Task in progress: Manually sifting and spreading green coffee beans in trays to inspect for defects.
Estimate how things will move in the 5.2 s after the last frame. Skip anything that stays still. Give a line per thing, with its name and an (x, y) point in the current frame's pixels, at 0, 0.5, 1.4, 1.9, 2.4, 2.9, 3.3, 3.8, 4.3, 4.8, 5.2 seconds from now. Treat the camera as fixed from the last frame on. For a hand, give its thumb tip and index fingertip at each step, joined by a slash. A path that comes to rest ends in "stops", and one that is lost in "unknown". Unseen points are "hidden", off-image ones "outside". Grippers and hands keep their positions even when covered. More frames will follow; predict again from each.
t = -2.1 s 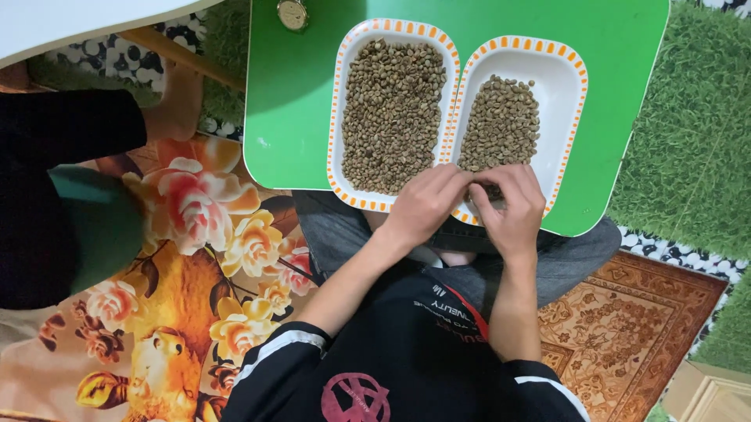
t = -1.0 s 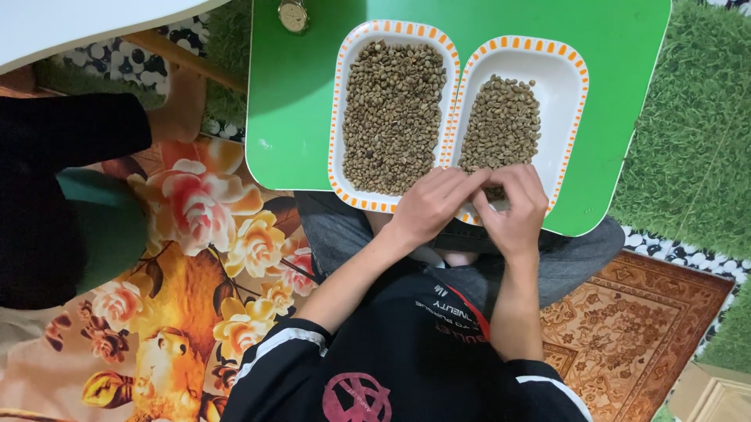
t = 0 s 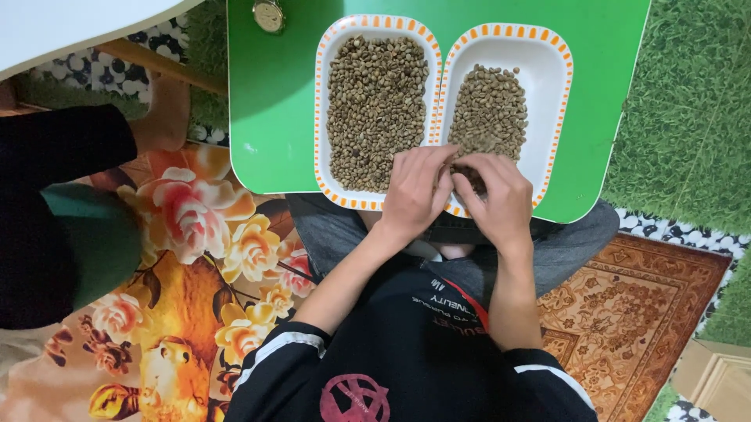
left hand: (446, 161)/(459, 141) (444, 162)/(458, 142) (442, 152)/(441, 126) (443, 149)/(434, 117) (444, 149)/(436, 118) (442, 149)/(436, 116) (441, 149)/(434, 118) (373, 148)/(364, 136) (383, 138)/(380, 120) (403, 138)/(391, 106) (393, 138)/(382, 107)
right hand: (457, 166)/(458, 162) (459, 166)/(471, 142) (441, 171)/(476, 116) (434, 177)/(468, 120) (433, 178)/(466, 122) (434, 179)/(466, 123) (433, 179)/(465, 123) (427, 181)/(464, 122) (428, 175)/(462, 120) (436, 171)/(464, 120) (448, 165)/(470, 121)

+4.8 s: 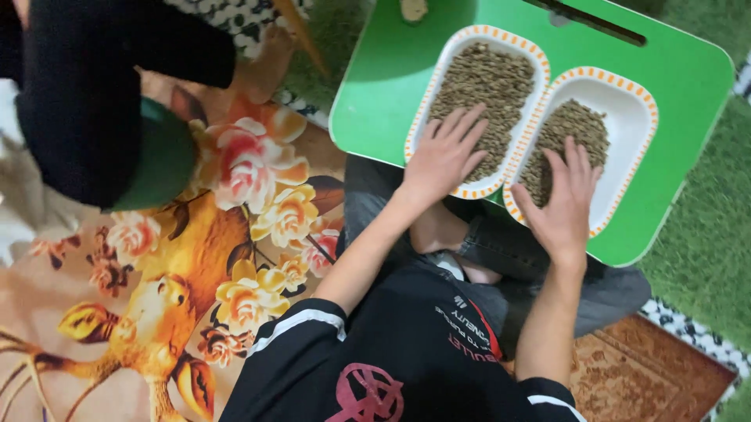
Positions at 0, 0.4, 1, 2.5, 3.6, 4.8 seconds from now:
left hand: (486, 151)/(486, 121) (480, 147)/(483, 116) (477, 151)/(482, 134) (477, 147)/(484, 128) (533, 188)/(541, 174) (471, 115)/(468, 113)
right hand: (509, 186)/(545, 152) (518, 186)/(550, 153) (521, 187)/(551, 155) (524, 186)/(554, 155) (528, 188)/(536, 185) (534, 184)/(537, 191)

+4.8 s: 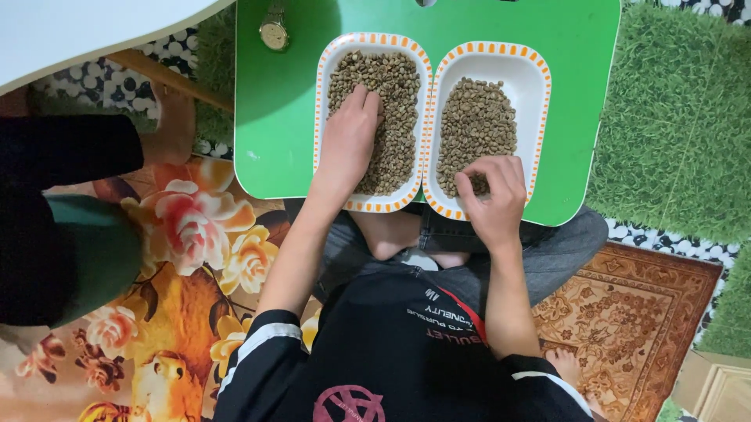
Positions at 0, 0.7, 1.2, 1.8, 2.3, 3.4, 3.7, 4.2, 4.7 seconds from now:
left hand: (380, 114)/(374, 115) (377, 134)/(370, 129) (361, 120)/(357, 119) (479, 166)/(473, 169) (450, 159)/(452, 153) (380, 138)/(389, 144) (454, 161)/(453, 169) (468, 171)/(469, 167) (459, 167)/(463, 164)
right hand: (460, 167)/(466, 173) (459, 168)/(465, 172) (459, 169)/(463, 172) (472, 173)/(491, 152) (471, 172)/(494, 151) (465, 169)/(478, 157) (463, 173)/(468, 163) (462, 169)/(472, 168) (471, 169)/(468, 170)

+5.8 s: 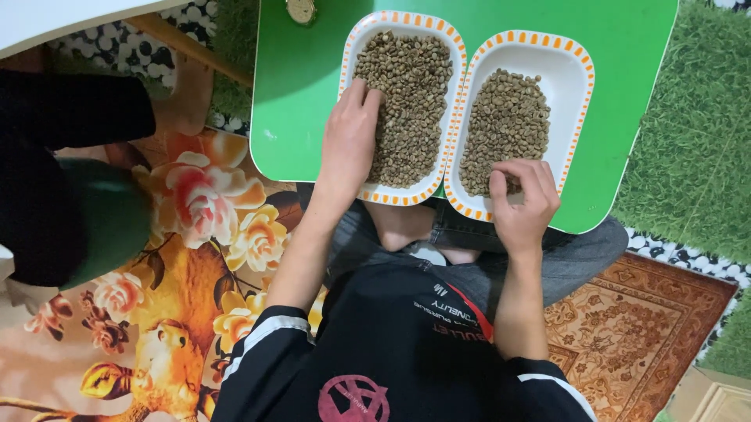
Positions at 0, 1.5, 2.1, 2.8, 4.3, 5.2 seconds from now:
left hand: (374, 107)/(379, 104) (481, 172)/(486, 168) (475, 171)/(483, 170) (472, 173)/(484, 165) (442, 119)/(443, 115) (414, 124)/(420, 122)
right hand: (496, 166)/(495, 167) (479, 171)/(483, 172) stops

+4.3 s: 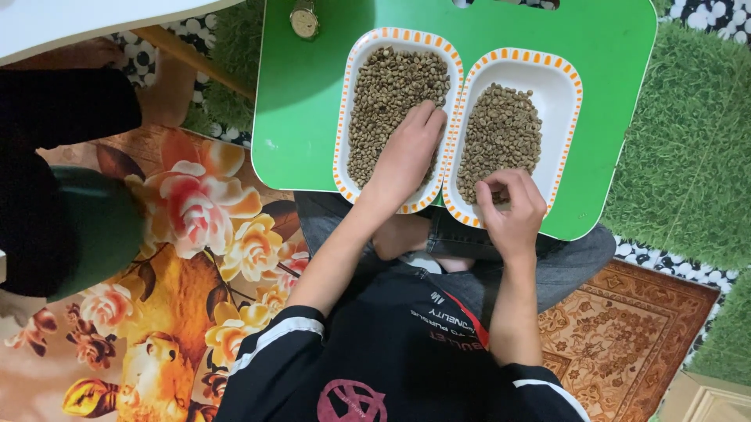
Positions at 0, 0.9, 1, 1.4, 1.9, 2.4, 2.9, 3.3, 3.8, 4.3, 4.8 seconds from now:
left hand: (443, 129)/(444, 124) (415, 134)/(421, 131) (416, 134)/(422, 130) (417, 136)/(423, 125) (425, 137)/(427, 128) (427, 140)/(429, 136) (478, 181)/(484, 178) (470, 181)/(485, 179) (471, 181)/(488, 175) (481, 188)/(496, 167) (485, 189)/(493, 162)
right hand: (480, 179)/(487, 184) (479, 180)/(486, 184) (479, 181)/(486, 184) (480, 178)/(485, 184) (480, 179)/(485, 184) (478, 180)/(485, 186) (476, 184)/(480, 186) (474, 192)/(479, 191) (476, 191)/(483, 196) (478, 191)/(482, 194) (474, 193)/(481, 203)

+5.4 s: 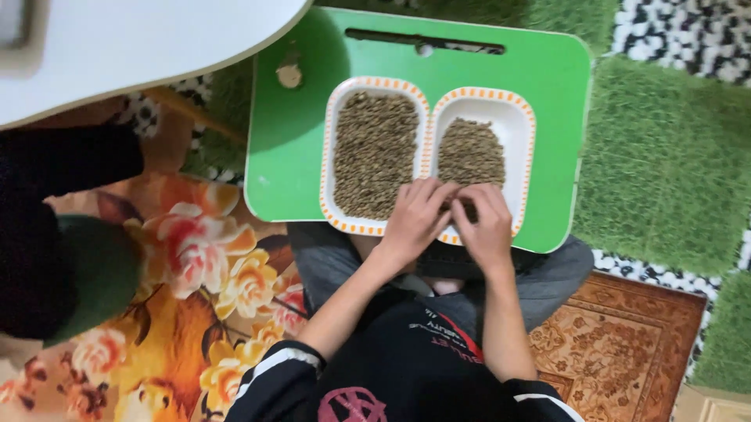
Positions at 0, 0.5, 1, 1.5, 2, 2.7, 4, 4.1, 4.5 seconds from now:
left hand: (452, 210)/(458, 185) (361, 167)/(356, 156) (368, 159)/(371, 150) (371, 156)/(375, 148) (373, 159)/(372, 154) (446, 195)/(446, 203) (436, 195)/(441, 189) (398, 171)/(405, 167) (332, 152)/(335, 140)

